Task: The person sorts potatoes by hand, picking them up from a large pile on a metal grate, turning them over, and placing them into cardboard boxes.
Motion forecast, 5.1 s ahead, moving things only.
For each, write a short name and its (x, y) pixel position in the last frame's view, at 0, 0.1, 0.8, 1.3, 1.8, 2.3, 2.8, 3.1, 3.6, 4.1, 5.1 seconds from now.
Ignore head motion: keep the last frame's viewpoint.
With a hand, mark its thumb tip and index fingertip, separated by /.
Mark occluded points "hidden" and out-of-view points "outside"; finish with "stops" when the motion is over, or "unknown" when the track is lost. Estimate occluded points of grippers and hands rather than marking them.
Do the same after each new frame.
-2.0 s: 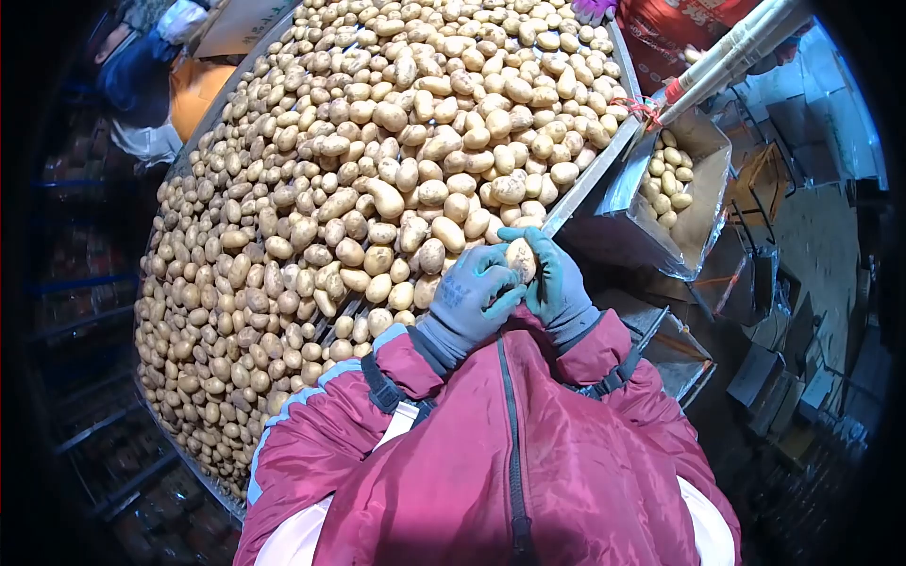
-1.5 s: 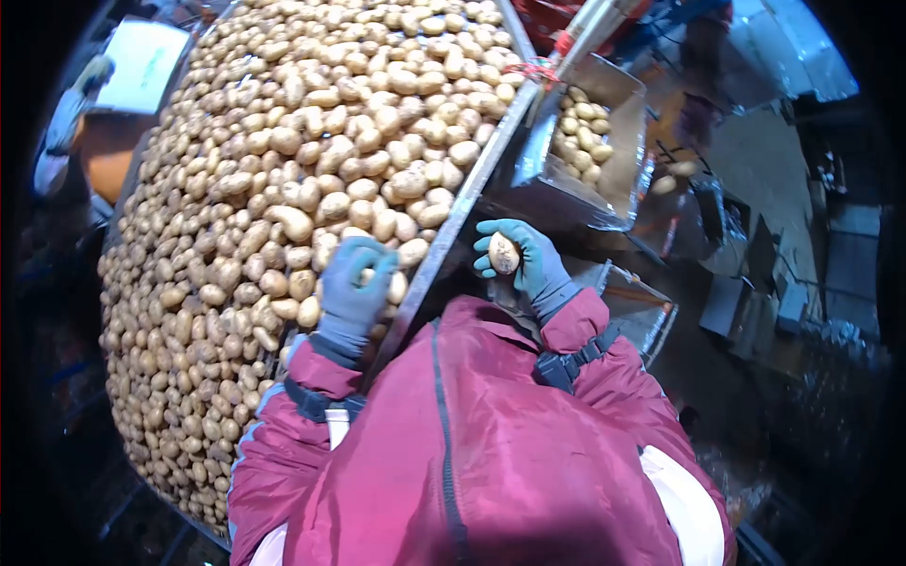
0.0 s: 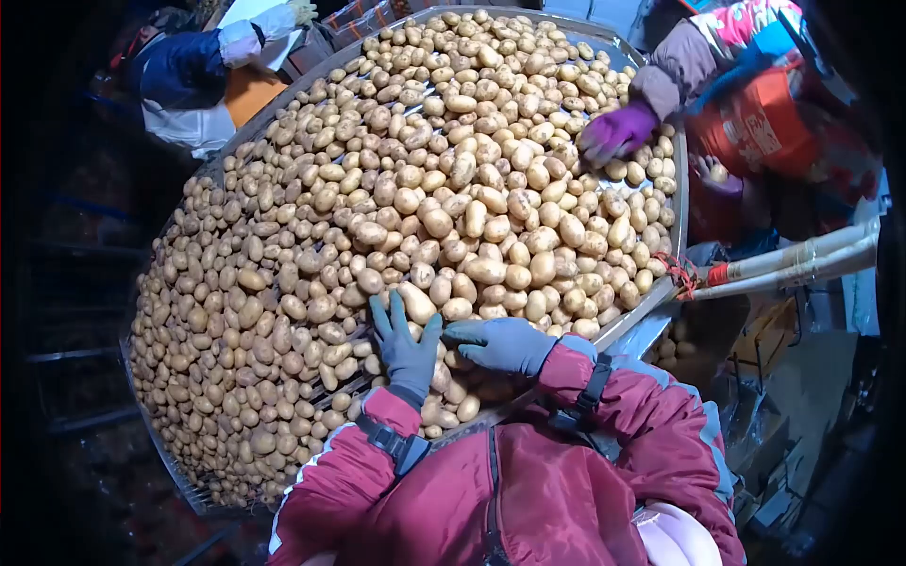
oval potato: hidden hidden hidden hidden hidden (434, 115) (437, 188) (455, 278) (548, 389) hidden hidden
left hand: (440, 323)/(396, 292) (449, 306)/(409, 274) (465, 194)/(436, 164) (433, 215)/(399, 195) (362, 317)/(328, 291) (368, 309)/(330, 287) (365, 314)/(330, 287) (399, 303)/(374, 273) (481, 356)/(488, 337) (305, 322)/(287, 307) (377, 308)/(340, 294)
right hand: (464, 353)/(449, 331) (467, 343)/(451, 323) (532, 197)/(531, 179) (557, 216)/(542, 216) (480, 103)/(477, 97) (434, 118)/(430, 107) (438, 157)/(413, 180) (449, 249)/(433, 283) (562, 367)/(540, 380) (591, 376)/(569, 375) (629, 365)/(625, 367)

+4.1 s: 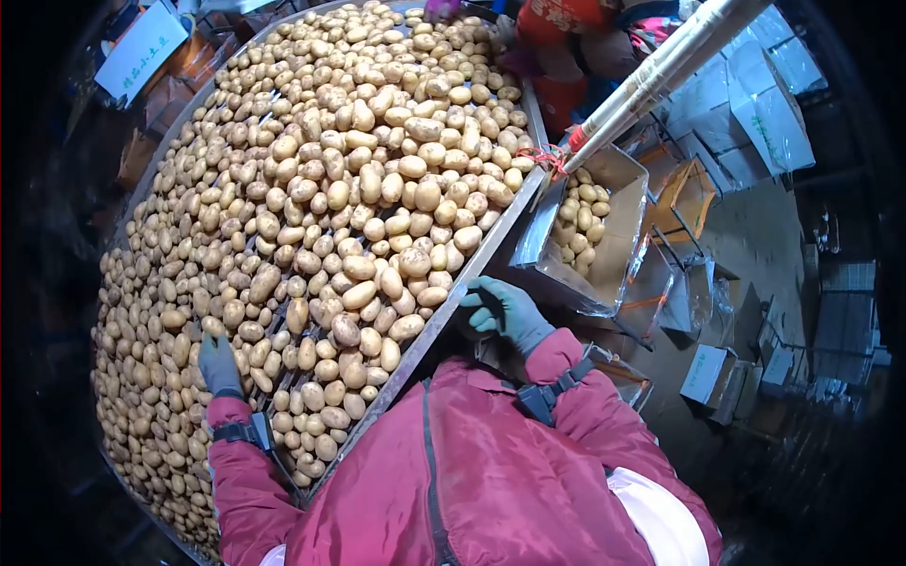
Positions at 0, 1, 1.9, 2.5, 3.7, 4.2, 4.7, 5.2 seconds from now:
rough scabby potato: hidden hidden hidden hidden (267, 245) (339, 259) (390, 268) (469, 254)
large pale potato: hidden hidden hidden hidden hidden (252, 281) (252, 277) (430, 265)
left hand: (223, 333)/(205, 327) (278, 295)/(244, 297) (272, 299)/(245, 293) (279, 294)/(253, 277) (234, 348)/(222, 337) (263, 287)/(247, 271) (263, 284)/(254, 262) (362, 236)/(365, 226)
right hand: (489, 277)/(470, 287) (543, 268)/(540, 272) (598, 238)/(592, 245) (370, 282)/(365, 301) (273, 257)/(265, 232) (334, 259)/(336, 265) (386, 265)/(373, 273) (484, 240)/(435, 239)

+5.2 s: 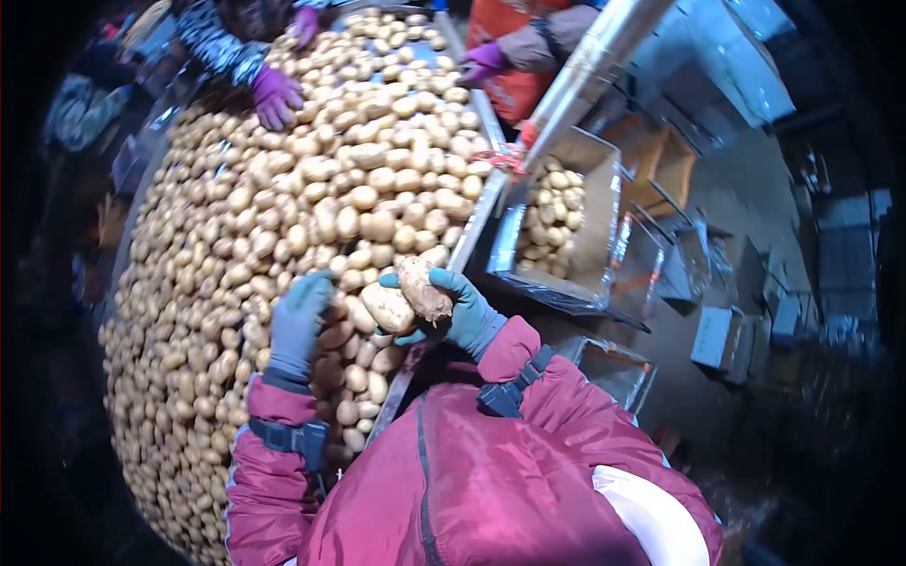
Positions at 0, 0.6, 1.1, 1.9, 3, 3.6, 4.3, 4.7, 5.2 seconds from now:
yellow potato: hidden (303, 231) (343, 307) (413, 306) hidden hidden hidden hidden hidden
smooth round potato: hidden hidden hidden hidden hidden hidden (231, 196) (258, 214) (308, 300)
left hand: (320, 285)/(323, 272) (310, 238)/(301, 220) (327, 308)/(335, 285) (253, 372)/(223, 364) (248, 372)/(223, 366) (285, 326)/(268, 310) (239, 200)/(228, 188) (254, 210)/(253, 202) (292, 298)/(301, 286)
right hand: (437, 272)/(389, 277) (679, 277)/(674, 275) (354, 294)/(342, 292) (407, 308)/(395, 288) (580, 265)/(571, 258) (341, 328)/(336, 331) (348, 300)/(342, 309) (337, 284)/(329, 295) (297, 280)/(293, 304)

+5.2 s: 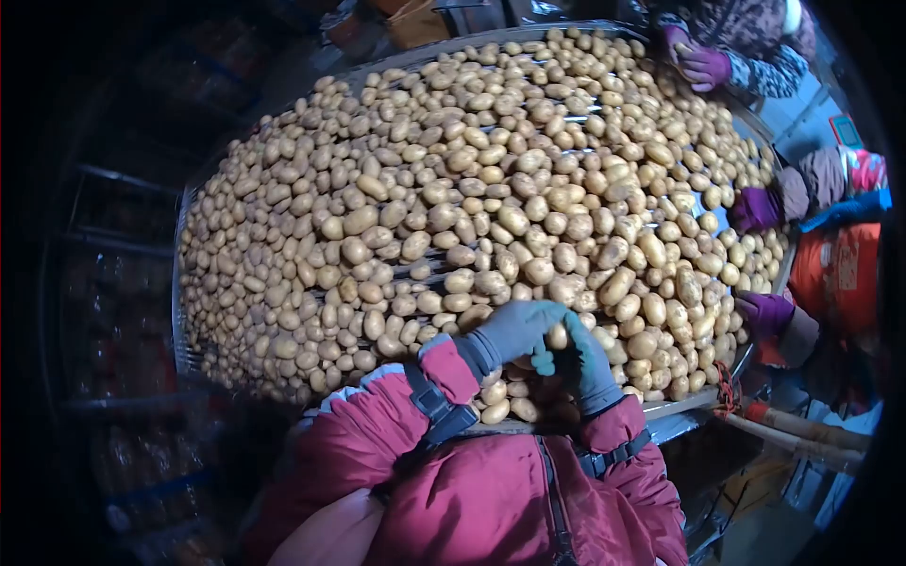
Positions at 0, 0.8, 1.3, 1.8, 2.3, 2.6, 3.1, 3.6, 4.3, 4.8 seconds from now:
smooth round potato: (556, 335) (516, 355) (488, 385) (483, 405) (472, 425) (456, 436) (480, 446) (525, 448) (622, 502) (601, 453)
brown speckled potato: hidden (460, 254) (452, 318) (468, 362) (462, 384) (450, 389) (480, 422) (526, 419) hidden hidden
left hand: (548, 318)/(559, 313) (458, 239)/(472, 228) (441, 303)/(465, 288) (441, 337)/(463, 345) (454, 382)/(460, 355) (447, 390)/(453, 376) (476, 411)/(485, 408) (533, 405)/(522, 416) (614, 464)/(622, 457) (598, 473)/(618, 440)
right hand: (570, 318)/(543, 321) (537, 339)/(519, 335) (500, 349)/(480, 347) (491, 364)/(478, 368) (485, 374)/(458, 382) (470, 390)/(449, 392) (486, 403)/(470, 396) (528, 424)/(524, 395) (664, 489)/(641, 467) (621, 449)/(603, 434)

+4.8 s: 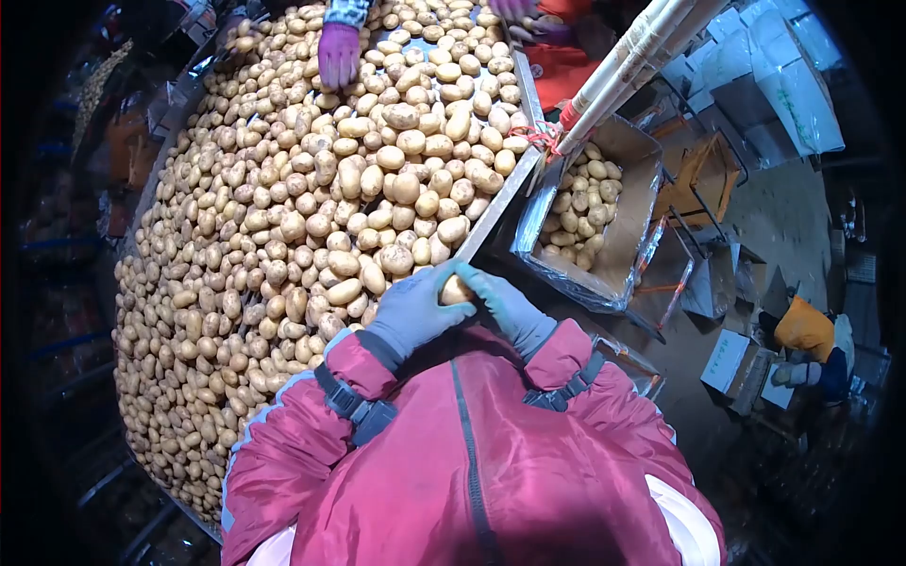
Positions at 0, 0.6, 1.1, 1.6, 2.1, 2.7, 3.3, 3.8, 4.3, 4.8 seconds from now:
smooth round potato: (456, 290) (409, 276) (395, 298) (438, 295) (392, 333) (356, 338) (369, 307) (527, 252) hidden hidden
brown speckled potato: hidden hidden hidden (502, 229) (408, 265) (383, 316) (424, 351) (536, 288) hidden hidden
left hand: (468, 307)/(456, 267) (423, 280)/(422, 274) (400, 279)/(414, 288) (454, 252)/(468, 258) (403, 272)/(412, 266) (358, 304)/(366, 293) (344, 275)/(381, 280) (349, 303)/(361, 290) (253, 353)/(238, 353) (222, 339)/(201, 335)
right hand: (466, 270)/(447, 276) (567, 218)/(561, 217) (561, 195)/(571, 193) (501, 240)/(507, 198) (412, 297)/(403, 239) (392, 344)/(377, 290) (413, 316)/(401, 318) (529, 254)/(526, 237) (424, 256)/(415, 253) (320, 332)/(317, 330)

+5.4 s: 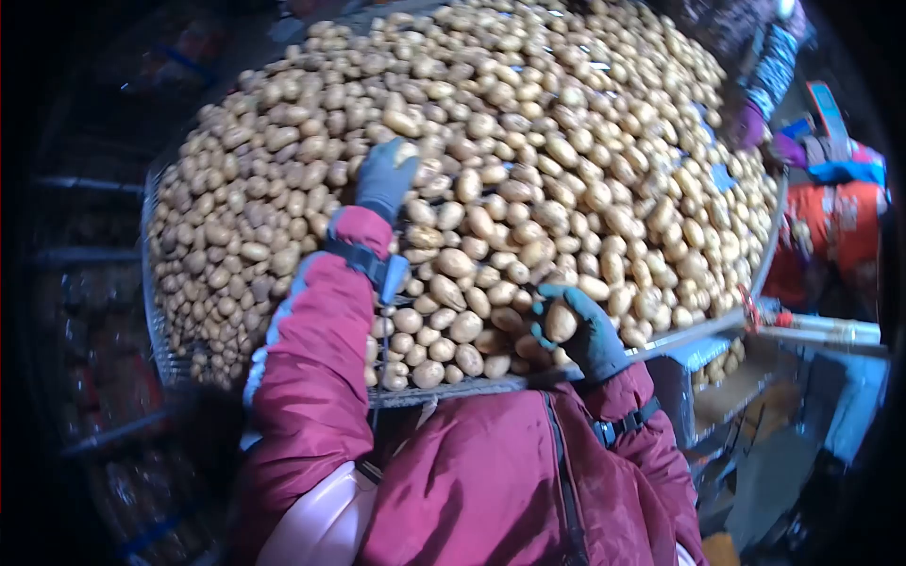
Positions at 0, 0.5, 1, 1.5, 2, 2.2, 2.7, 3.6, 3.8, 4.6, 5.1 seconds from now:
tan oval potato: (561, 323) (600, 334) (666, 404) hidden hidden hidden hidden hidden hidden hidden hidden
large oblong potato: (405, 154) (561, 261) (693, 373) hidden hidden hidden hidden hidden hidden hidden hidden
large smooth yellow potato: hidden hidden hidden hidden hidden hidden (373, 159) (648, 339) (649, 329) (608, 321) (598, 312)
left hand: (419, 162)/(401, 142) (540, 224)/(574, 243) (674, 362)/(681, 334) (662, 309)/(657, 296) (404, 235)/(389, 217) (360, 212)/(338, 198) (385, 165)/(368, 143) (659, 354)/(671, 315) (661, 348)/(664, 324) (613, 297)/(621, 294) (427, 253)/(442, 250)
right hand: (574, 290)/(545, 290) (620, 292)/(577, 296) (686, 376)/(677, 361) (749, 435)/(756, 429) (622, 333)/(607, 321) (611, 332)/(597, 321) (596, 341)/(583, 330) (629, 363)/(626, 340) (625, 365)/(622, 344) (594, 346)/(609, 297) (617, 275)/(569, 298)

